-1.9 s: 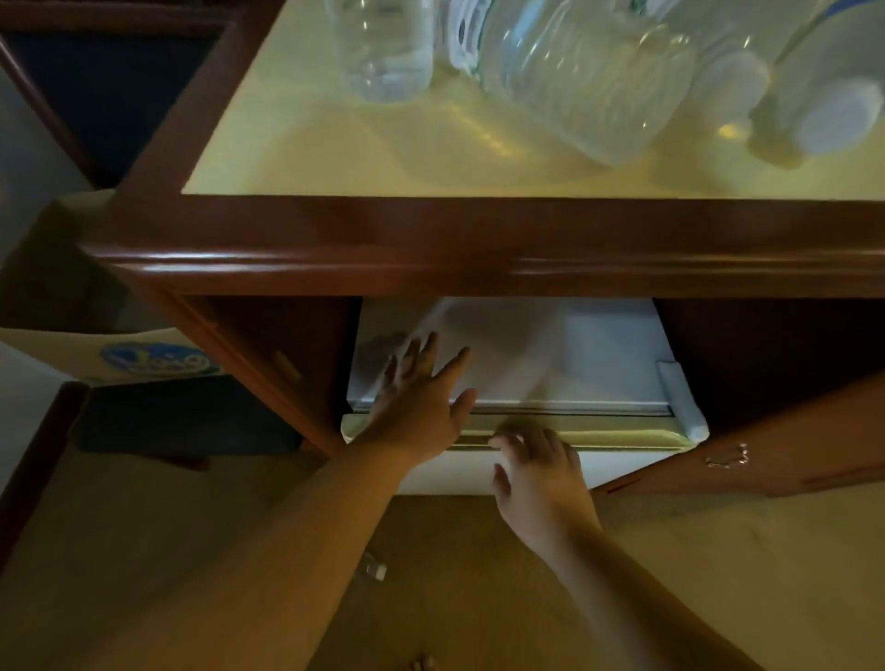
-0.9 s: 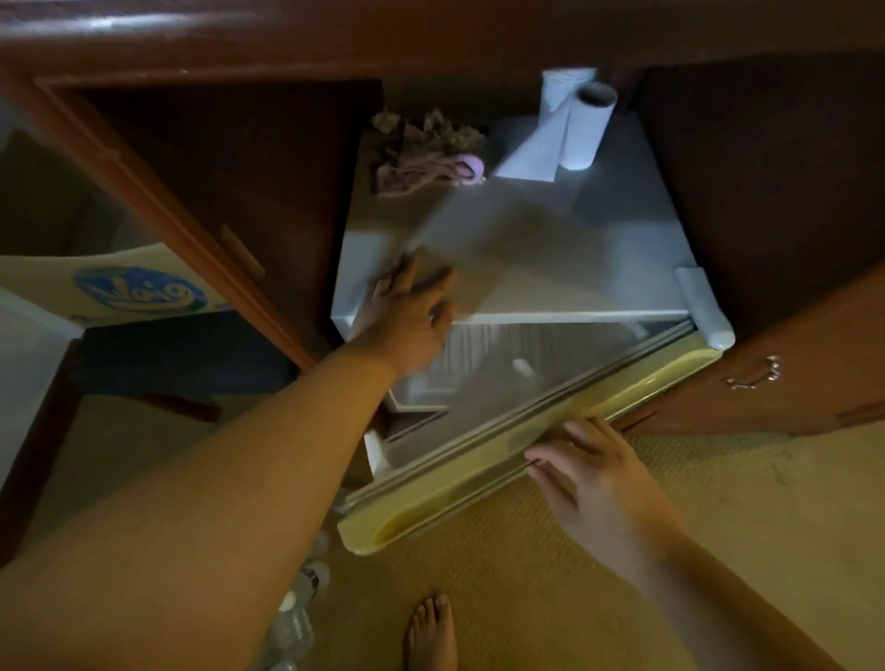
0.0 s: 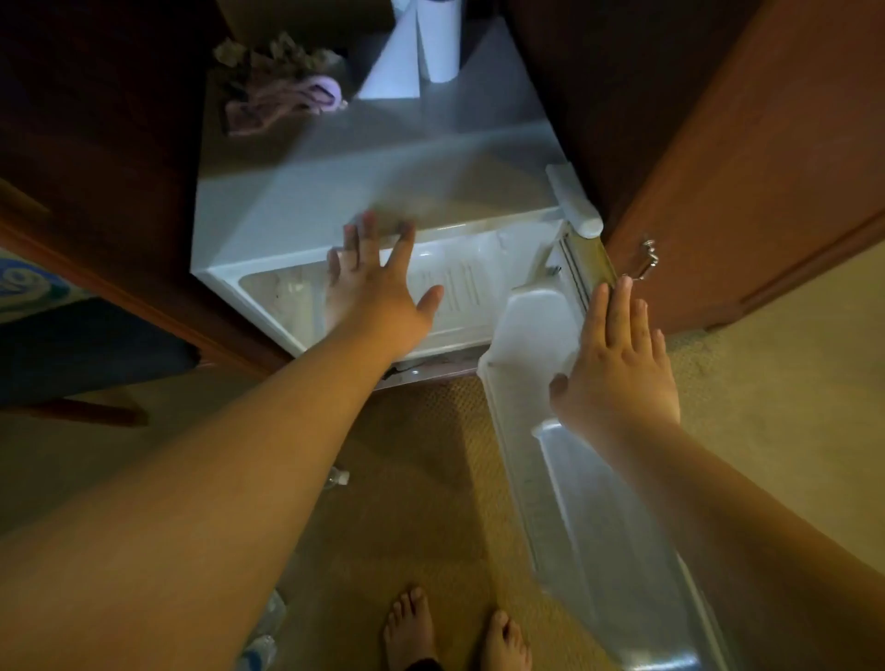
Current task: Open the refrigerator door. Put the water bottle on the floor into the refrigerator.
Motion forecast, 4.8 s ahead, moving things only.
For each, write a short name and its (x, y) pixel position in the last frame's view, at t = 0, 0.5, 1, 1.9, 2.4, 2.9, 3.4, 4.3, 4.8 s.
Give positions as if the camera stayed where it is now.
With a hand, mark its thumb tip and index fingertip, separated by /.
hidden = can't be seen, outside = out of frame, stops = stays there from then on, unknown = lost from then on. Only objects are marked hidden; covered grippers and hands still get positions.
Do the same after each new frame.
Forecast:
white mini refrigerator door: (595, 463) (686, 431) (713, 403) (520, 348) stops
water bottle with white and green label: hidden hidden hidden hidden (217, 554) (217, 554) (244, 535) (336, 373) (426, 297)
water bottle with dark blue patterned label: hidden hidden hidden hidden (202, 608) (202, 608) (246, 574) (295, 415) (337, 361)
left hand: (439, 282)/(403, 216) (439, 290)/(404, 215) (440, 294)/(403, 214) (274, 494)/(221, 452) (93, 648)/(63, 642) (225, 594)/(200, 580) (247, 570)/(235, 554) (291, 396)/(286, 374) (339, 343)/(337, 329)
right hand: (561, 369)/(612, 284) (581, 348)/(642, 268) (609, 333)/(653, 259) (380, 424)/(351, 347) (198, 541)/(166, 502) (219, 554)/(175, 555) (240, 524)/(224, 529) (337, 346)/(329, 327) (434, 275)/(440, 263)

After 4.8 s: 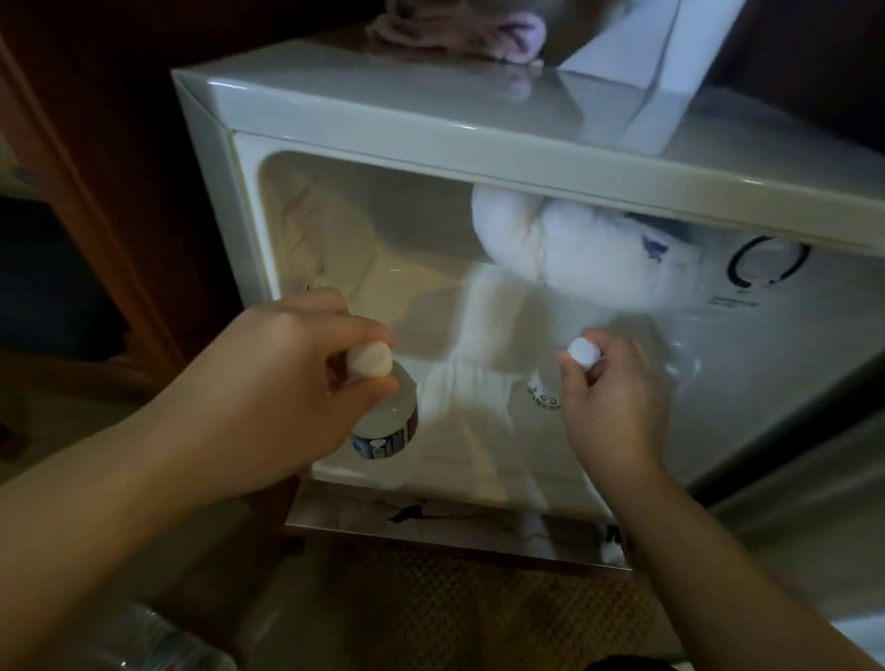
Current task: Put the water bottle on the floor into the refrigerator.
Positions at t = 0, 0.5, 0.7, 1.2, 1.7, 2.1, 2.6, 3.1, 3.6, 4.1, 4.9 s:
water bottle with white and green label: (552, 385) (594, 353) (590, 345) (601, 349) (603, 353) stops
water bottle with dark blue patterned label: (383, 415) (429, 406) (430, 417) (452, 403) (461, 391) (476, 381) (518, 358) (555, 348) (557, 338) (578, 341) (563, 355)
left hand: (389, 389)/(397, 362) (439, 368)/(436, 353) (444, 373)/(441, 366) (463, 358)/(456, 349) (466, 344)/(464, 335) (483, 335)/(476, 314) (530, 322)/(518, 298) (569, 313)/(556, 303) (565, 356)/(557, 292) (587, 358)/(572, 298) (517, 390)/(512, 341)
right hand: (569, 357)/(581, 343) (615, 327)/(631, 322) (605, 313)/(628, 314) (589, 350)/(633, 344) (573, 371)/(633, 366) (520, 423)/(541, 408) (478, 446)/(510, 410) (466, 460)/(489, 417) stops

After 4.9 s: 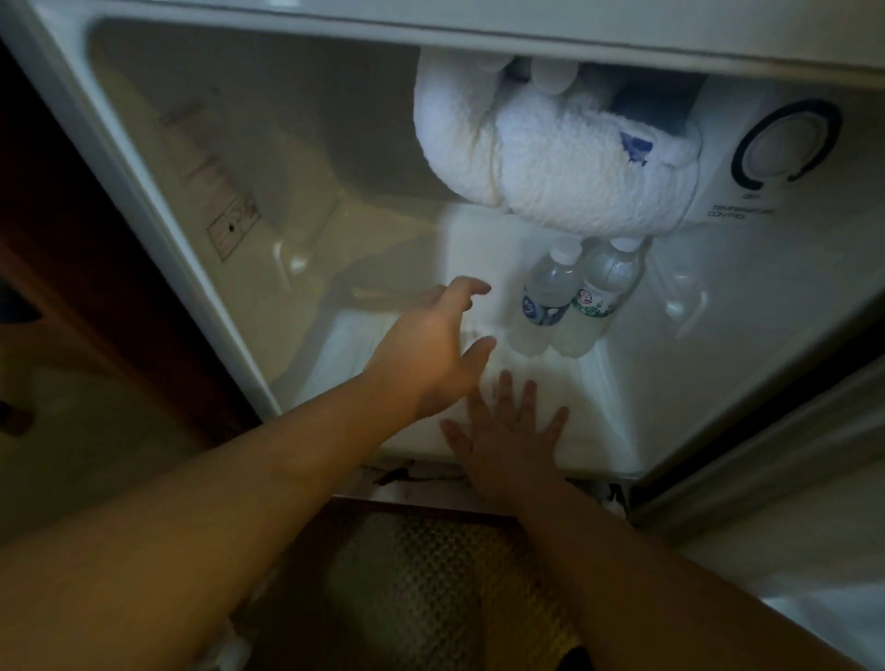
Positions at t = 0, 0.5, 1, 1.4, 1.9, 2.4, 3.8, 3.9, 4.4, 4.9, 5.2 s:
water bottle with red and orange logo label: hidden (166, 628) (166, 628) (157, 631) (130, 614) (282, 432) (493, 283) (503, 279) (507, 277) (482, 274) (480, 280)
water bottle with blue and green label: hidden outside outside outside outside outside (338, 333) (339, 338) (332, 340) (324, 346) (332, 350)
left hand: (492, 338)/(485, 285) outside outside outside outside (67, 435)/(40, 291) (400, 348)/(359, 277) (401, 351)/(361, 280) (395, 352)/(349, 284) (387, 361)/(340, 291) (394, 363)/(348, 293)
right hand: (449, 419)/(475, 375) (218, 470)/(212, 443) outside/(170, 567) outside/(197, 619) (105, 575)/(101, 543) (295, 354)/(314, 316) (469, 312)/(508, 304) (465, 313)/(512, 303) (477, 315)/(520, 311) (455, 320)/(492, 311) (462, 331)/(499, 317)

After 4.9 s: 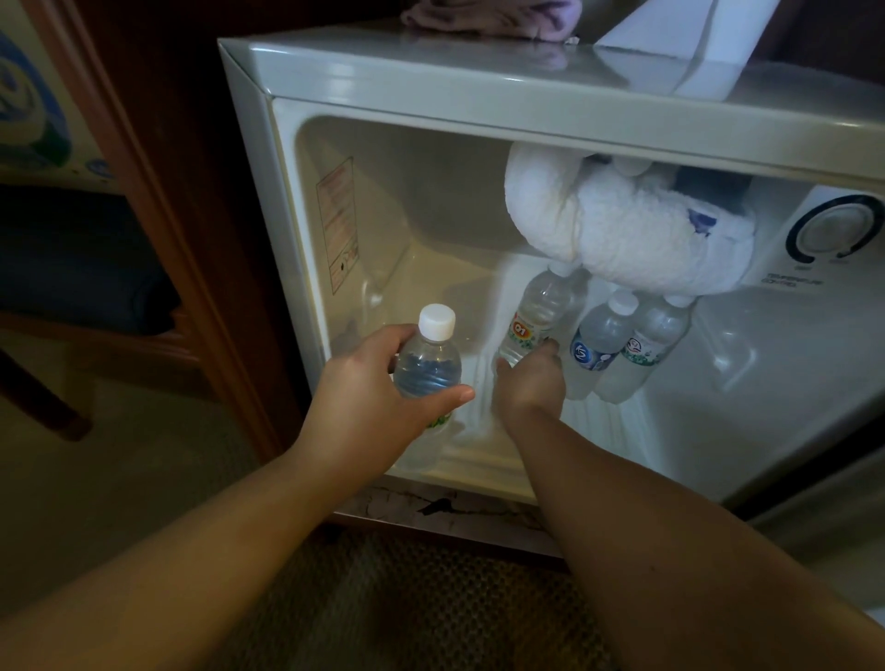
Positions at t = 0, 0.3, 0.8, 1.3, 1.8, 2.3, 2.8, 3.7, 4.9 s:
water bottle with blue and green label: (427, 374) (433, 377) (438, 380) (443, 361) (472, 333) (492, 311) (506, 310) (493, 313) (493, 313)
left hand: (471, 391)/(426, 326) (478, 393)/(433, 328) (483, 397)/(435, 329) (487, 370)/(446, 318) (508, 336)/(467, 302) (522, 312)/(486, 282) (538, 317)/(495, 280) (430, 415)/(421, 351) outside
right hand: (504, 359)/(539, 353) (511, 369)/(546, 359) (518, 374)/(555, 364) (525, 387)/(553, 389) (496, 443)/(513, 400) (495, 444)/(513, 403) (495, 444)/(511, 402) (492, 447)/(498, 419) outside

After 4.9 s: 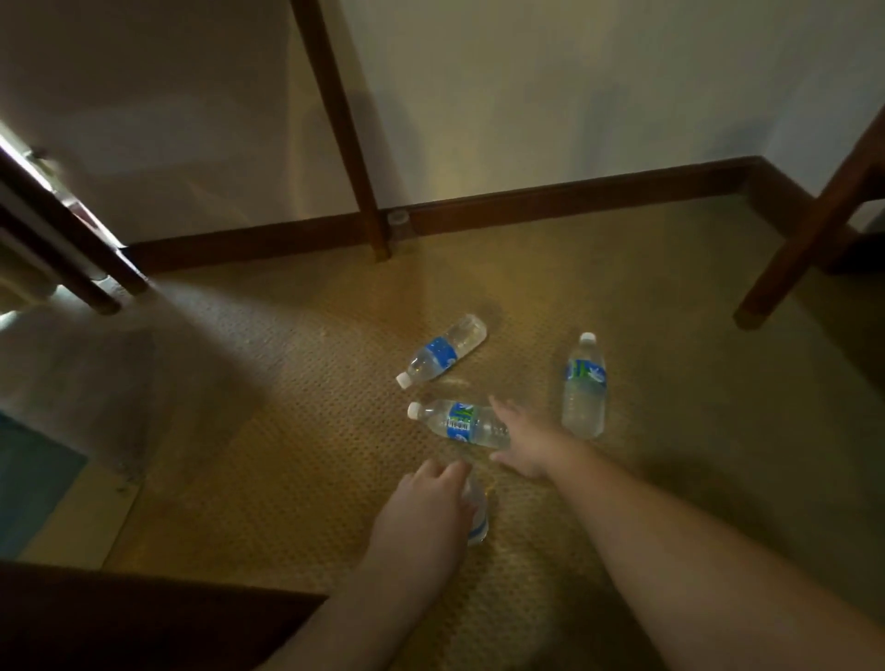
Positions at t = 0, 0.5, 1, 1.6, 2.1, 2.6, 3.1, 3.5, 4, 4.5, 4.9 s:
water bottle with blue and green label: (465, 423) (558, 506) (682, 607) outside hidden hidden hidden hidden hidden hidden hidden
water bottle with blue label: (472, 509) (486, 503) (592, 476) outside hidden hidden hidden hidden hidden hidden hidden
left hand: (474, 490)/(474, 455) (485, 468)/(479, 455) (608, 444)/(595, 412) outside unknown
right hand: (493, 453)/(491, 391) (568, 543)/(589, 532) (639, 527)/(670, 514) outside unknown

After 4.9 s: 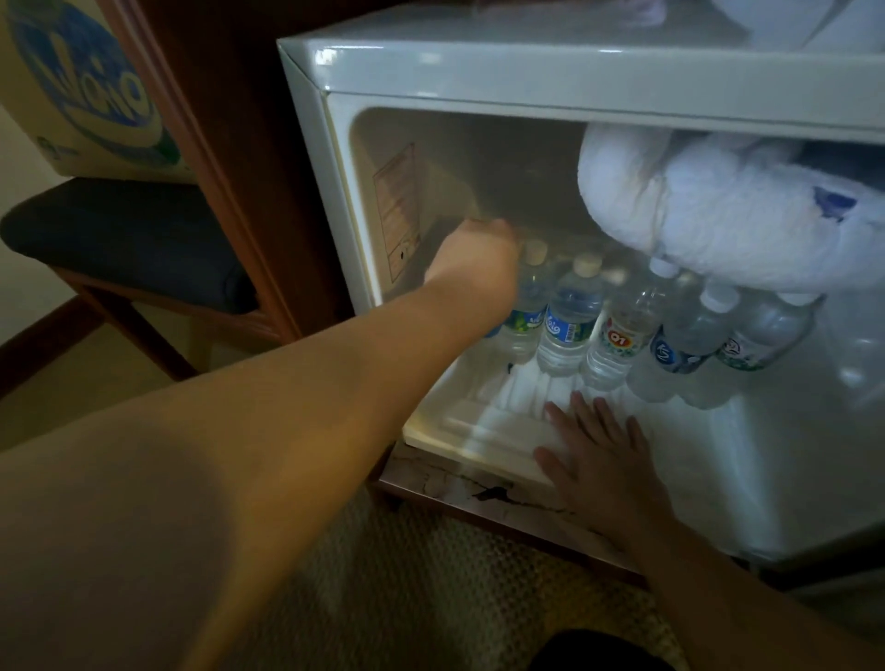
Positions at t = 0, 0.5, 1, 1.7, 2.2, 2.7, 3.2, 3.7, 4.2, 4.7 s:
water bottle with blue label: (487, 329) (483, 310) (486, 309) (431, 305) stops
water bottle with blue and green label: (29, 583) (29, 583) (29, 583) (29, 583) (29, 583) (45, 582) (140, 580) (295, 540) (290, 555) (334, 509)
water bottle with blue label: outside outside outside outside outside outside outside (42, 578) (77, 572) (42, 482)
left hand: (485, 285)/(493, 258) (489, 267)/(491, 239) (477, 269)/(493, 230) (10, 482)/(6, 464) outside outside outside (26, 602)/(9, 607) (101, 533)/(88, 535) (124, 426)/(136, 403)
right hand: (545, 447)/(555, 402) (546, 446)/(555, 401) (545, 448)/(555, 403) (386, 478)/(377, 463) (82, 616)/(82, 572) (20, 647)/(69, 567) (163, 629)/(169, 559) (261, 529)/(287, 496) (258, 517)/(264, 493) (350, 471)/(363, 437)

